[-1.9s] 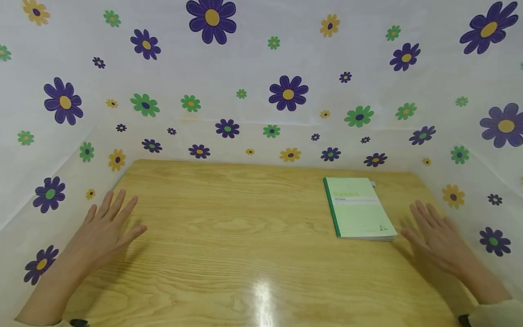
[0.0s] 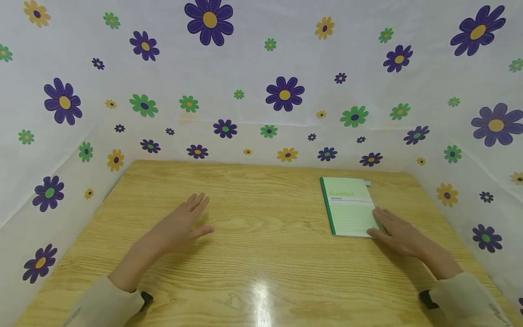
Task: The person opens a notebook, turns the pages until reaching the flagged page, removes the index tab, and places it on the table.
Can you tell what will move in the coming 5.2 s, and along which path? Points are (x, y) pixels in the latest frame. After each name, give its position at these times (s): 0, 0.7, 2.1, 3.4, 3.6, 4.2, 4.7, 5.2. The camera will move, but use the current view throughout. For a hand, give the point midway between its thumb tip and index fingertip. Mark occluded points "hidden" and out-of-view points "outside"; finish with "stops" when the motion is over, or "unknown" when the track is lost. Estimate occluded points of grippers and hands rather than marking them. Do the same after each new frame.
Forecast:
light green notebook: (351, 207) (338, 206) (304, 207) (288, 210) (286, 211) (278, 212) (272, 214) (271, 214)
left hand: (213, 211) (257, 218) (288, 216) (272, 220) (269, 221) (261, 223) (254, 224) (252, 224)
right hand: (368, 219) (355, 220) (322, 219) (308, 224) (305, 225) (298, 227) (292, 228) (291, 229)

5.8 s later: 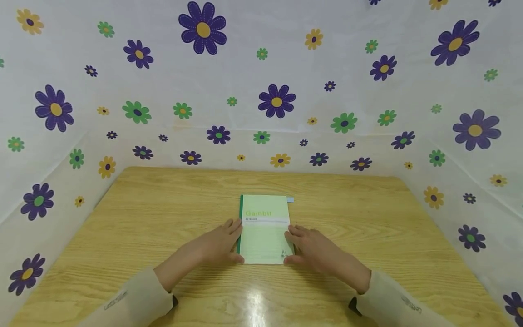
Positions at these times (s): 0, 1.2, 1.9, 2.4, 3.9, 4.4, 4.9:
light green notebook: (266, 228) (267, 249) (269, 256) stops
left hand: (245, 240) (244, 265) (246, 273) (246, 273) (246, 273) (246, 267) (252, 237)
right hand: (286, 245) (292, 270) (294, 278) (294, 278) (295, 265) (294, 251) (289, 243)

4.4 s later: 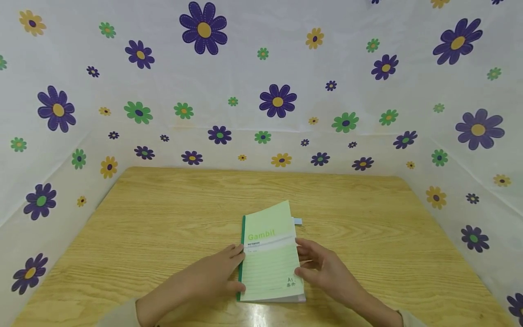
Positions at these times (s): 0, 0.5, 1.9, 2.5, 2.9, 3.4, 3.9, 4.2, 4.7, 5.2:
light green notebook: (270, 254) (270, 254) (267, 256) (256, 256) (249, 256) (240, 256) stops
left hand: (247, 267) (253, 237) (260, 211) (236, 211) (222, 220) (204, 231) (200, 242) (205, 247) (208, 254) (208, 252)
right hand: (295, 251) (290, 243) (261, 238) (276, 248) (286, 252) (288, 256) (288, 256) (289, 257) (288, 256) (289, 251)

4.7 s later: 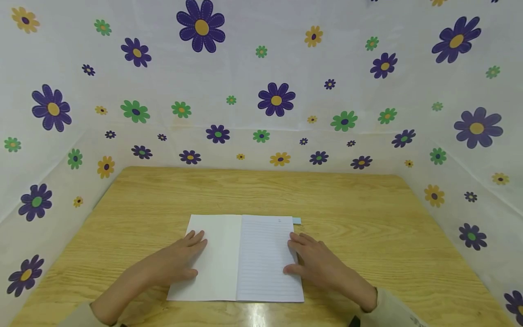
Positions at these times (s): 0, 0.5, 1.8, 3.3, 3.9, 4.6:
left hand: (207, 254) (206, 252) (206, 252) (206, 252) (206, 252) (206, 243)
right hand: (287, 255) (288, 250) (289, 248) (286, 227) (283, 227) (271, 218)

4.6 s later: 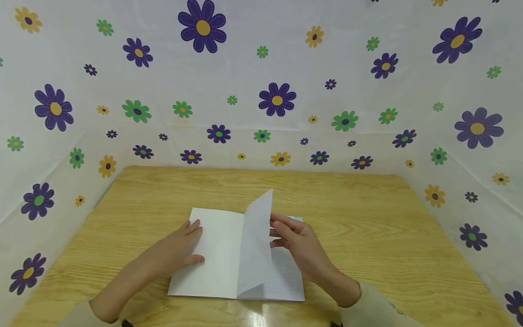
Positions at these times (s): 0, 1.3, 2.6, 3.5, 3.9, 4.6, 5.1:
left hand: (207, 242) (194, 210) (215, 252) (211, 251) stops
right hand: (272, 218) (237, 250) (276, 250) (291, 245) (290, 246) (289, 250) (293, 230)

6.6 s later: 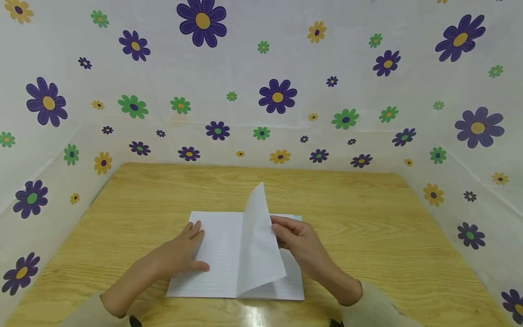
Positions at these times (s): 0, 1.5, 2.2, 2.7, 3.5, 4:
left hand: (211, 246) (198, 210) (219, 248) (218, 259) (203, 256) (202, 256)
right hand: (270, 221) (237, 237) (236, 245) (252, 241) (290, 248) (290, 247)

